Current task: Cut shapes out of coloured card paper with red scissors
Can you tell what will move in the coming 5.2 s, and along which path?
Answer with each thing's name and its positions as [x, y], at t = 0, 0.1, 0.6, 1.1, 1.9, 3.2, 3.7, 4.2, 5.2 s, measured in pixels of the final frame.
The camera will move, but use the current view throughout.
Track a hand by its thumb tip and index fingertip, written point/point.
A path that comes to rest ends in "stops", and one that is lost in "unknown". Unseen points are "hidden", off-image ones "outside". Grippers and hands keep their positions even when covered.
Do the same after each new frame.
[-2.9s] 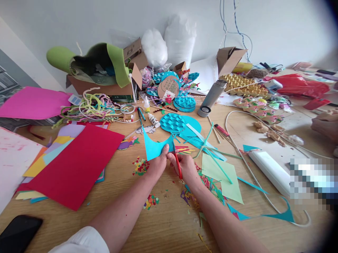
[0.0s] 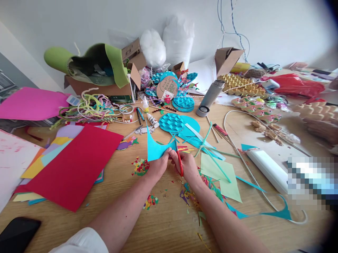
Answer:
red-handled scissors: [180, 161] [180, 161] [180, 161] [187, 158] [183, 165] [165, 234] [169, 232] stops
turquoise card piece with curved edge: [157, 149] [157, 149] [156, 148] [145, 146] [103, 145] [64, 175] stops
left hand: [170, 147]/[172, 152] [170, 147]/[172, 151] [169, 148]/[170, 152] [159, 143]/[162, 147] [123, 145]/[126, 152] [129, 175]/[132, 174] [133, 179]/[134, 178] stops
right hand: [169, 151]/[172, 164] [169, 151]/[172, 164] [168, 151]/[172, 165] [180, 145]/[176, 159] [168, 156]/[172, 163] [171, 235]/[172, 234] [191, 143]/[190, 143] [186, 140]/[184, 139] [176, 141]/[175, 138]

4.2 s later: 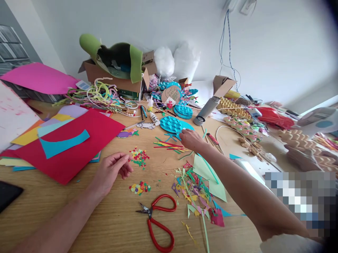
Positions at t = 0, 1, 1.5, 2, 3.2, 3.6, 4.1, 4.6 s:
right hand: [183, 139]/[181, 140] [173, 139]/[173, 138] [177, 139]/[176, 141] unknown

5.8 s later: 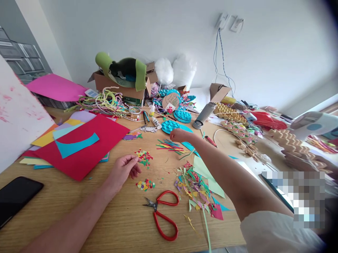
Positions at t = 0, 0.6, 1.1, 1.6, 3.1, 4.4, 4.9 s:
red-handled scissors: [163, 211] [163, 211] [164, 212] [177, 211] [205, 159] [180, 175] [179, 172]
turquoise card piece with curved edge: [76, 147] [76, 147] [76, 147] [76, 147] [150, 151] [152, 157] [149, 157]
left hand: [141, 158]/[141, 162] [140, 157]/[139, 161] [139, 157]/[138, 161] [134, 153]/[135, 155] [133, 150]/[143, 142] [149, 158]/[150, 155] [154, 161]/[152, 158]

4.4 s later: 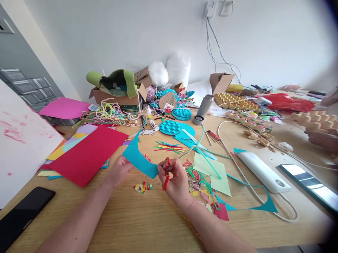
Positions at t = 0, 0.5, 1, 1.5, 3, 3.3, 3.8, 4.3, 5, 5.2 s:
red-handled scissors: [167, 174] [167, 172] [179, 159] [177, 162] [183, 158] [178, 160] stops
turquoise card piece with curved edge: [139, 159] [137, 159] [120, 147] [119, 147] [154, 133] [152, 134] [154, 137] stops
left hand: [139, 160]/[143, 158] [144, 163]/[144, 160] [127, 148]/[126, 154] [127, 148]/[127, 154] [169, 137]/[166, 137] [168, 138]/[166, 139] [169, 140]/[166, 140] [171, 140]/[167, 141] stops
right hand: [159, 168]/[165, 170] [159, 165]/[166, 168] [168, 155]/[176, 157] [171, 153]/[173, 158] [178, 145]/[171, 155] [170, 149]/[168, 164] [167, 152]/[168, 166] stops

